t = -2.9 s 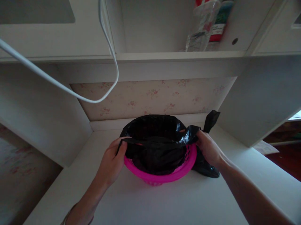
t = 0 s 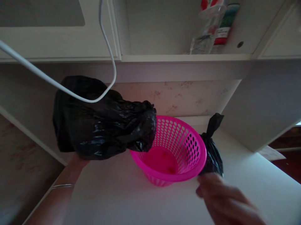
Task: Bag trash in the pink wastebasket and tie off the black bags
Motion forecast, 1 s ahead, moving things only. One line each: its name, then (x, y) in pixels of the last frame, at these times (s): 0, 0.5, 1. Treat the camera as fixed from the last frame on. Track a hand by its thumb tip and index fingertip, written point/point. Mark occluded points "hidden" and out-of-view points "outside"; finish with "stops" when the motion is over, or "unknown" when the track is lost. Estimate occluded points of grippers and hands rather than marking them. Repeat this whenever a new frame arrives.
right hand: (211, 184)/(215, 184) outside/(129, 191) (132, 213)/(124, 189)

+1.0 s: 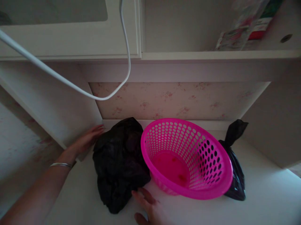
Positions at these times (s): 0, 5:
small filled black trash bag: (235, 169) (174, 152)
right hand: (140, 220)/(132, 192) (175, 151)/(170, 143)

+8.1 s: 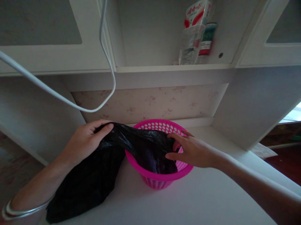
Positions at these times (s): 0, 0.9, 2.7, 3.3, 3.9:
small filled black trash bag: (148, 147) (147, 146) (168, 162) (162, 163) (156, 167)
left hand: (114, 125)/(116, 126) (101, 132)/(98, 130) (117, 159)/(115, 154) (120, 182)/(122, 163) (126, 160)/(123, 159)
right hand: (167, 154)/(166, 137) (179, 123)/(175, 123) (218, 196)/(209, 148) (196, 165)/(196, 139) (195, 136)/(189, 135)

